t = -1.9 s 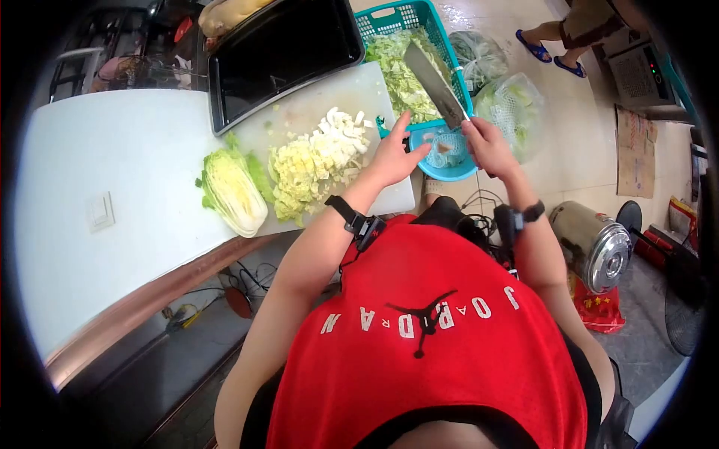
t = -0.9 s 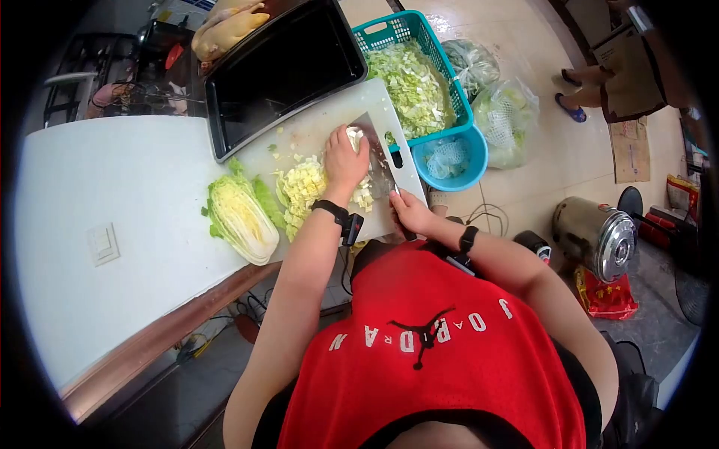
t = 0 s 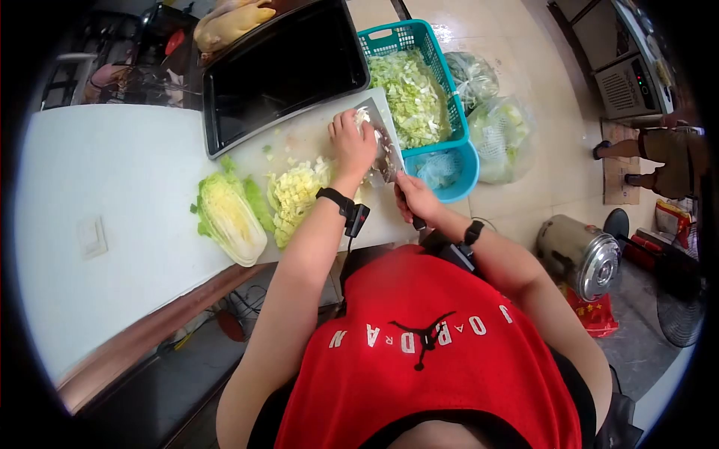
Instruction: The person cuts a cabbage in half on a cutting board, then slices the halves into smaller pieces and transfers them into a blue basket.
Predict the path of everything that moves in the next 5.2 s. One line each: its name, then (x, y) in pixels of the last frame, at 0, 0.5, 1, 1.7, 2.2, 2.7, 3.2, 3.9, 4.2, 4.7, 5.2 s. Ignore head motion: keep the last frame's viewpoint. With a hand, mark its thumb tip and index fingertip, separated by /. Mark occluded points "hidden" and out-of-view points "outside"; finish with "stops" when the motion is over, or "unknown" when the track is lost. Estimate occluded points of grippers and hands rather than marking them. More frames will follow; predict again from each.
steel cleaver: (384, 148) (427, 86) (408, 112) (396, 146) (364, 186) (351, 189) (352, 173) (440, 105) (460, 85) (440, 83) (380, 128)
pile of chopped cabbage: (326, 180) (303, 186) (325, 189) (321, 194) (315, 197) (313, 187) (317, 162) (410, 79) (436, 55) (297, 195) (310, 200)
left hand: (366, 120)/(355, 109) (362, 90)/(349, 73) (291, 175)/(277, 166) (290, 189)/(269, 178) (333, 189)/(305, 159) (332, 183)/(311, 160) (332, 160)/(308, 144) (414, 89)/(388, 69) (440, 71)/(416, 46) (334, 115)/(329, 120) (295, 226)/(270, 229)
right hand: (398, 169)/(399, 192) (433, 110)/(439, 122) (441, 146)/(443, 158) (431, 178)/(434, 197) (379, 213)/(377, 233) (363, 208)/(362, 230) (371, 184)/(374, 212) (459, 122)/(455, 150) (476, 99)/(472, 123) (457, 112)/(461, 128) (423, 163)/(435, 168)

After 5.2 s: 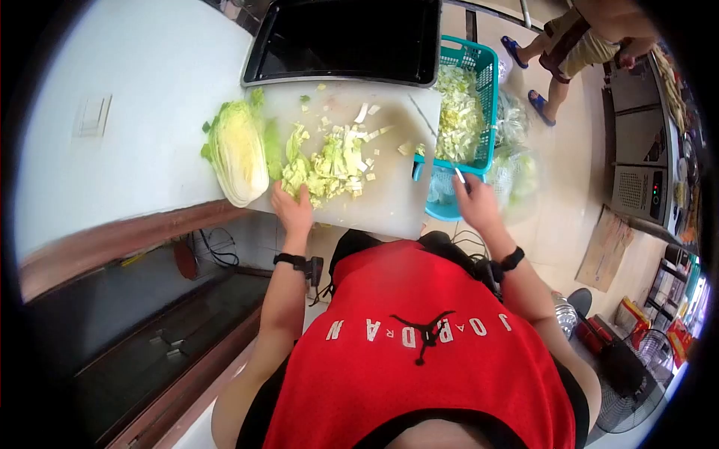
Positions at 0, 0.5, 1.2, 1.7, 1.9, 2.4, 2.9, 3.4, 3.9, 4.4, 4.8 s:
steel cleaver: (430, 129) (375, 132) (405, 147) (383, 158) (391, 160) (400, 156) (481, 126) (499, 97) (415, 109) (377, 139) (393, 146)
pile of chopped cabbage: (329, 165) (339, 162) (347, 160) (358, 155) (369, 156) (381, 142) (462, 105) (463, 106) (463, 106) (354, 169) (354, 167)
left hand: (304, 184)/(277, 177) (320, 161)/(290, 148) (337, 153)/(317, 130) (368, 146)/(358, 128) (371, 145)/(364, 131) (385, 137)/(376, 125) (469, 100)/(461, 84) (407, 75)/(397, 52) (366, 206)/(336, 177) (354, 191)/(334, 171) (347, 194)/(330, 179)
right hand: (455, 177)/(462, 185) (401, 174)/(411, 177) (415, 195)/(417, 202) (387, 201)/(380, 209) (399, 197)/(385, 208) (413, 186)/(401, 204) (489, 156)/(472, 173) (505, 121)/(498, 130) (455, 146)/(457, 148) (416, 169)/(424, 167) (424, 181)/(434, 180)

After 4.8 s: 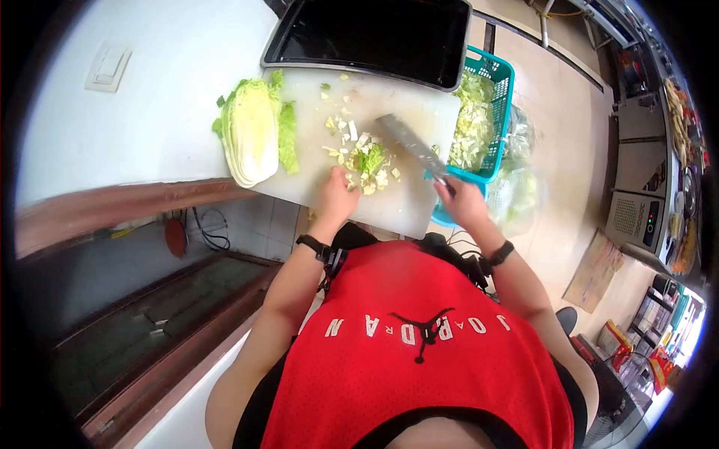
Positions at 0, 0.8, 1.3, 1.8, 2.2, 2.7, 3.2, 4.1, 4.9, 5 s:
steel cleaver: (410, 144) (421, 182) (389, 188) (420, 173) (500, 118) (511, 102) (502, 147) (501, 144) (361, 165) (364, 172)
napa cabbage half: (250, 131) (250, 131) (250, 131) (250, 131) (250, 131) (253, 124) (253, 130) (307, 120) (334, 128) (336, 129)
pile of chopped cabbage: (366, 161) (377, 161) (400, 167) (430, 151) (497, 102) (472, 123) stops
left hand: (356, 187)/(342, 169) (356, 136)/(354, 114) (396, 172)/(394, 150) (429, 153)/(425, 132) (502, 84)/(493, 59) (257, 148)/(233, 147) (250, 148)/(238, 153) (307, 137)/(302, 131) (317, 113)/(287, 111) (319, 113)/(286, 112)
right hand: (437, 182)/(446, 182) (422, 223)/(404, 226) (388, 219)/(368, 223) (420, 207)/(399, 213) (507, 150)/(483, 152) (509, 121)/(506, 132) (506, 173)/(497, 181) (507, 179)/(495, 184) (394, 212)/(402, 219) (394, 216)/(403, 225)

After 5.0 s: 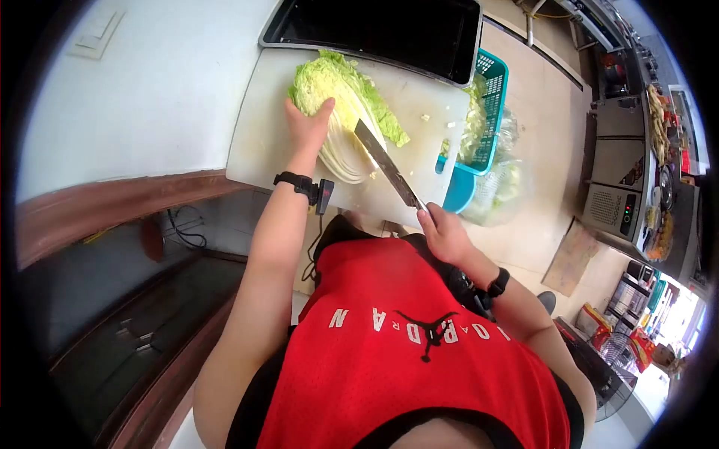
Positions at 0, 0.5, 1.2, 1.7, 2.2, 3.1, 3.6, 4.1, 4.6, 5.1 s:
steel cleaver: (386, 164) (380, 173) (377, 176) (373, 173) (362, 127) (334, 120) (331, 99) (334, 107) (349, 124) (355, 125)
left hand: (331, 99)/(290, 96) (333, 98)/(290, 95) (330, 99)/(296, 97) (327, 98)/(298, 94) (323, 102)/(295, 97) (320, 101)/(302, 94) (318, 105)/(299, 99) (317, 104)/(297, 98) (314, 109)/(298, 102) (316, 111)/(298, 101)
right hand: (420, 210)/(426, 218) (411, 222)/(419, 226) (403, 224)/(411, 229) (397, 214)/(406, 221) (387, 180)/(392, 191) (352, 146)/(359, 153) (346, 137)/(358, 148) (355, 137)/(369, 155) (366, 157)/(379, 177) (378, 171)/(388, 189)

